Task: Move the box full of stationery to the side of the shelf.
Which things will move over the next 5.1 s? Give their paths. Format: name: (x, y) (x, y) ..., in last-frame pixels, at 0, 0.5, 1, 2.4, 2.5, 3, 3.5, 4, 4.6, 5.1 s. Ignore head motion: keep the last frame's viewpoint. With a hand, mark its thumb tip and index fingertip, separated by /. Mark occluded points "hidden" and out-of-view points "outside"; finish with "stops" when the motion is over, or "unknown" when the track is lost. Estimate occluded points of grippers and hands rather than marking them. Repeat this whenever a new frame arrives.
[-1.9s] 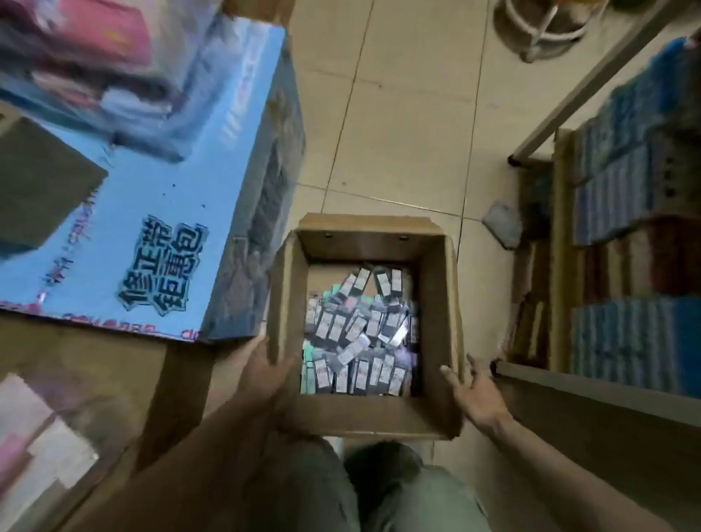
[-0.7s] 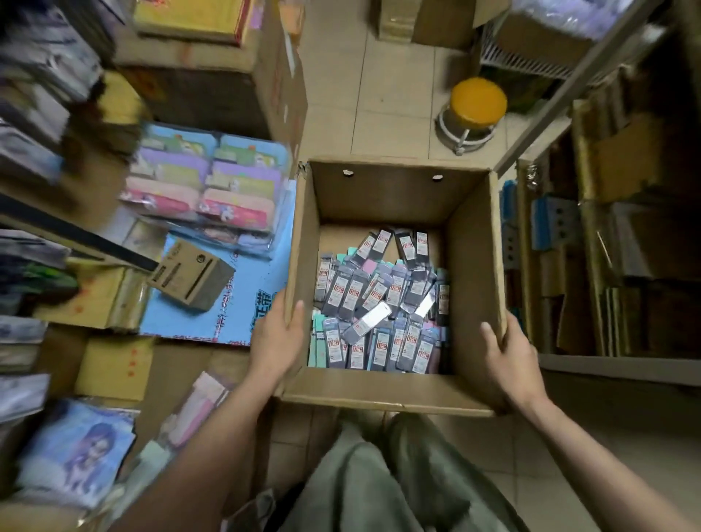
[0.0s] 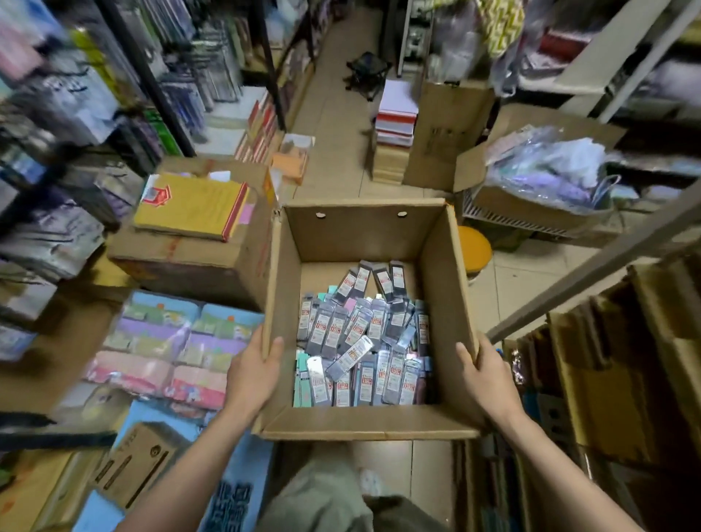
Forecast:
open brown cardboard box: (367, 324) (366, 171) (371, 82) outside outside outside outside outside outside (338, 1)
left hand: (278, 337)/(273, 325) (302, 170)/(296, 167) (319, 89)/(313, 95) outside outside outside outside outside outside outside/(364, 2)
right hand: (457, 345)/(464, 329) (430, 185)/(432, 187) (421, 82)/(423, 85) outside outside outside outside outside outside outside

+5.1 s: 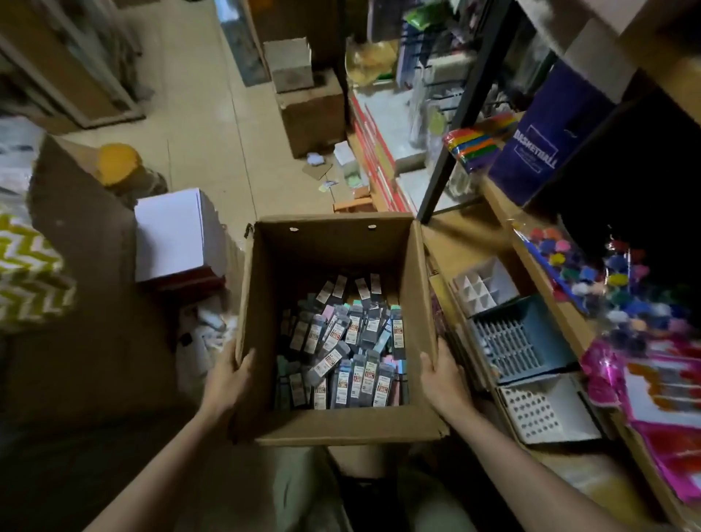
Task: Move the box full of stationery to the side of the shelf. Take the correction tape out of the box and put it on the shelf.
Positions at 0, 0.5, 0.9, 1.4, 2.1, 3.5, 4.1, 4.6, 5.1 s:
open brown cardboard box: (337, 331) (339, 361) (348, 368) (354, 392) (342, 392) stops
left hand: (254, 351)/(252, 338) (286, 376)/(281, 366) (306, 377)/(300, 367) (312, 396)/(310, 385) (328, 395)/(325, 385) (346, 392)/(344, 388) (341, 392)/(339, 390) (338, 390)/(333, 386) (339, 391)/(332, 385)
right hand: (420, 352)/(433, 333) (395, 369)/(406, 357) (393, 374)/(400, 366) (398, 399)/(405, 389) (368, 385)/(370, 371) (363, 393)/(367, 383) (362, 392)/(366, 384) (356, 405)/(357, 393) (354, 407)/(354, 395)

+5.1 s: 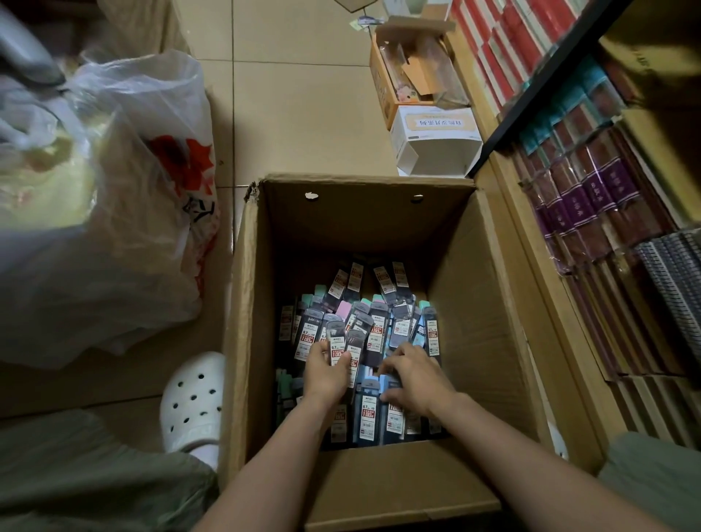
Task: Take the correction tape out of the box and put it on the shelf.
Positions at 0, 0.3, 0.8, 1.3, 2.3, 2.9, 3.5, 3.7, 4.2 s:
slim light blue case: (389, 386) (392, 365) (541, 214) outside outside outside outside stops
pair of dark labelled cases: (344, 351) (347, 340) (521, 201) outside outside outside outside outside outside
left hand: (346, 352)/(329, 340) (350, 337)/(334, 330) (521, 194)/(516, 179) outside outside outside outside outside outside
right hand: (375, 394)/(376, 368) (392, 350)/(395, 337) (655, 159)/(661, 139) outside outside outside outside outside outside

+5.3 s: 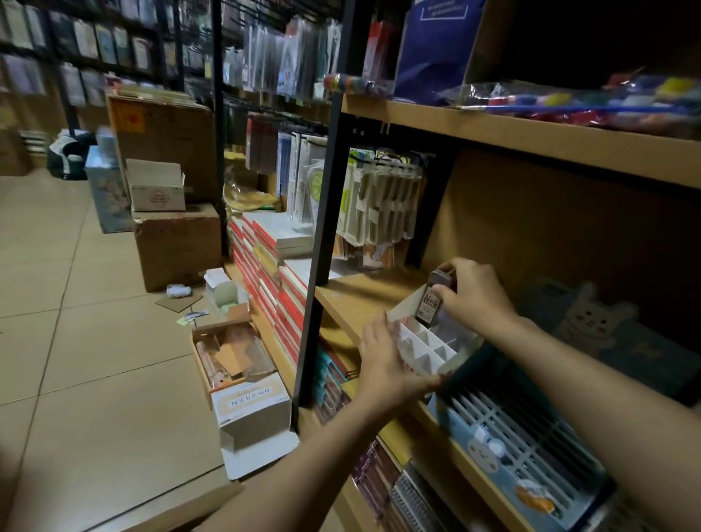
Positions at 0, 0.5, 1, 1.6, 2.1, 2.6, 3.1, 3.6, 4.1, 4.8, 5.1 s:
pair of dark labelled cases: (434, 298) (432, 307) (433, 310) (422, 312) stops
left hand: (448, 376)/(384, 303) (449, 378)/(385, 304) (448, 382)/(386, 307) outside outside outside outside outside outside outside outside
right hand: (433, 286)/(435, 273) (430, 296)/(435, 286) (436, 286)/(434, 285) outside outside outside outside outside outside outside outside

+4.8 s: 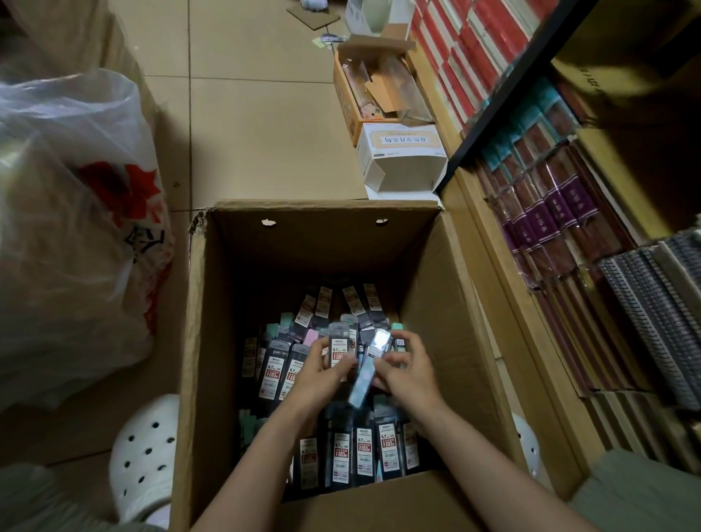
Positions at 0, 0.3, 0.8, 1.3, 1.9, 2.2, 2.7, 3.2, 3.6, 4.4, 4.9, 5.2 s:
dark labelled case: (338, 353) (325, 354) (314, 359) (333, 329) outside outside outside outside outside outside outside hidden
dark labelled case: (372, 357) (372, 359) (376, 351) (388, 361) outside outside outside outside outside outside outside outside
slim light blue case: (369, 369) (345, 358) (334, 358) (359, 338) outside outside outside hidden outside outside outside outside
left hand: (354, 355)/(346, 338) (341, 364)/(331, 336) (328, 365)/(317, 344) (353, 344)/(338, 315) outside outside outside outside outside outside outside outside
right hand: (374, 361)/(385, 333) (370, 360)/(382, 329) (371, 360)/(387, 335) (383, 402)/(417, 320) outside outside outside unknown

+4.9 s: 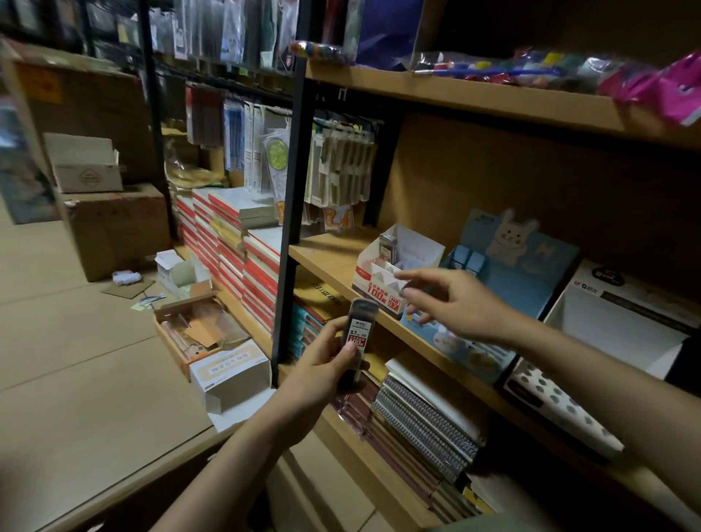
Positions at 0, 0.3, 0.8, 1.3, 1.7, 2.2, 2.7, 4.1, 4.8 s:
dark labelled case: (355, 340) (378, 312) (394, 228) (401, 236) (393, 248) (390, 248) (391, 247) hidden hidden
dark labelled case: (358, 340) (380, 313) (396, 228) (402, 236) (394, 249) (391, 248) (392, 248) hidden hidden
left hand: (356, 340)/(364, 316) (377, 317)/(390, 298) (402, 290)/(354, 246) (414, 292)/(363, 250) (413, 293)/(362, 248) (412, 293)/(363, 249) (412, 294)/(363, 249) outside outside
right hand: (404, 289)/(391, 275) (377, 286)/(370, 279) (403, 206)/(404, 200) (402, 215)/(406, 216) (389, 242)/(397, 231) (387, 243)/(393, 230) (392, 234)/(394, 231) outside outside

